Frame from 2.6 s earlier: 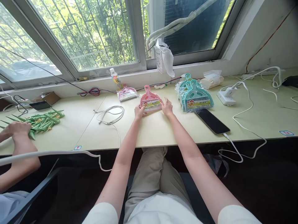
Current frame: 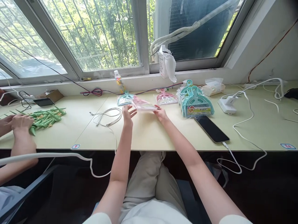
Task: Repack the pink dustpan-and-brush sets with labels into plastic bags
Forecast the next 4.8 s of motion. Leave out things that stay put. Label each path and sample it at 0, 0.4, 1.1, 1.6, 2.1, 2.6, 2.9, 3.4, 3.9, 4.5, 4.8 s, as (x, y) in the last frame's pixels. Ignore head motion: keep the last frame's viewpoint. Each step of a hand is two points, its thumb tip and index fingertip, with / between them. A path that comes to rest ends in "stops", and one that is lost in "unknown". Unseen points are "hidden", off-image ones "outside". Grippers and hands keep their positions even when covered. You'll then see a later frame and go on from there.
pink dustpan: (143, 105) (145, 106) (136, 99) (147, 99) (147, 102) (150, 102) (150, 103) (150, 103) (137, 104) (143, 107) (153, 106)
pink brush with white bristles: (143, 105) (144, 106) (135, 99) (146, 100) (146, 103) (149, 103) (150, 104) (149, 104) (136, 104) (143, 107) (154, 104)
colorful paper label: (147, 107) (150, 112) (158, 113) (157, 118) stops
clear plastic bag: (144, 106) (146, 107) (136, 100) (148, 99) (147, 100) (115, 102) (111, 109) (108, 112) stops
left hand: (131, 104)/(132, 104) (140, 103)/(140, 101) (129, 101)/(129, 98) (139, 101)/(140, 97) (137, 101)/(141, 99) (116, 103)/(117, 104) (114, 105)/(121, 102) (128, 101)/(136, 101) (127, 102)/(131, 102) (138, 102)/(140, 102) (152, 109)/(149, 102)
right hand: (153, 110)/(154, 105) (159, 106)/(159, 101) (158, 111)/(161, 105) (155, 103)/(158, 105) (153, 104)/(155, 103) (156, 105)/(158, 103) (157, 105)/(158, 103) (156, 106)/(157, 104) (153, 113)/(154, 109) (156, 108)/(155, 102) (152, 108)/(151, 105)

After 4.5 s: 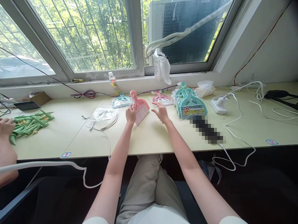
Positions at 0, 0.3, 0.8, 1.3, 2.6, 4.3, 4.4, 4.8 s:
pink dustpan: (140, 110) (149, 108) (140, 114) (132, 119) (154, 121) (140, 109) stops
pink brush with white bristles: (139, 110) (151, 107) (151, 115) (152, 119) (151, 121) (139, 109) stops
colorful paper label: (154, 120) (154, 120) (154, 120) (154, 120) (154, 120) (160, 111) (159, 111) (154, 114)
left hand: (135, 105)/(136, 105) (149, 111)/(146, 105) unknown
right hand: (153, 110)/(151, 105) (149, 111)/(148, 108) (149, 109)/(152, 109) (152, 112)/(155, 114) (147, 116)/(148, 116) (162, 113)/(162, 110) unknown

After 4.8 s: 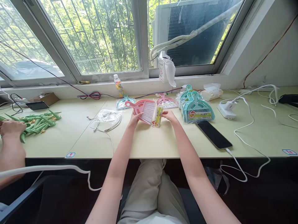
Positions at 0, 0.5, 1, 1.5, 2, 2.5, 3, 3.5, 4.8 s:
pink dustpan: (145, 110) (149, 112) (149, 111) (147, 110) (150, 111) (151, 110) (151, 115) (148, 113) (149, 108)
pink brush with white bristles: (144, 111) (148, 112) (148, 111) (146, 109) (149, 110) (150, 110) (150, 114) (147, 113) (148, 107)
colorful paper label: (158, 116) (156, 114) (155, 113) (153, 111) (155, 111) (156, 110) (156, 113) (154, 113) (154, 110)
clear plastic bag: (107, 117) (107, 117) (107, 117) (107, 117) (107, 117) (123, 109) (126, 112) (129, 105) (149, 106)
left hand: (144, 113)/(141, 107) (150, 115)/(148, 108) (150, 117)/(147, 108) (149, 115)/(145, 107) (124, 113)/(124, 109) (123, 114)/(129, 113) (130, 115)/(133, 114) (138, 110)/(139, 107) (148, 112)/(151, 111)
right hand: (159, 116)/(161, 116) (156, 111)/(160, 112) (157, 111)/(160, 111) (152, 113)/(154, 111) (156, 113)/(157, 111) (157, 113)/(158, 111) (158, 115)/(158, 113) (155, 115)/(155, 113) (154, 111)/(156, 110)

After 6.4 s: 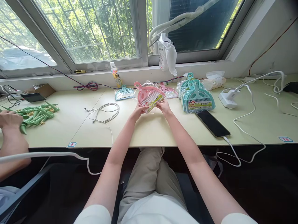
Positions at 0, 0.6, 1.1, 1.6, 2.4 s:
left hand: (150, 108)/(148, 99) (147, 101)/(148, 99) (151, 106)/(150, 102) (150, 108)/(148, 100) unknown

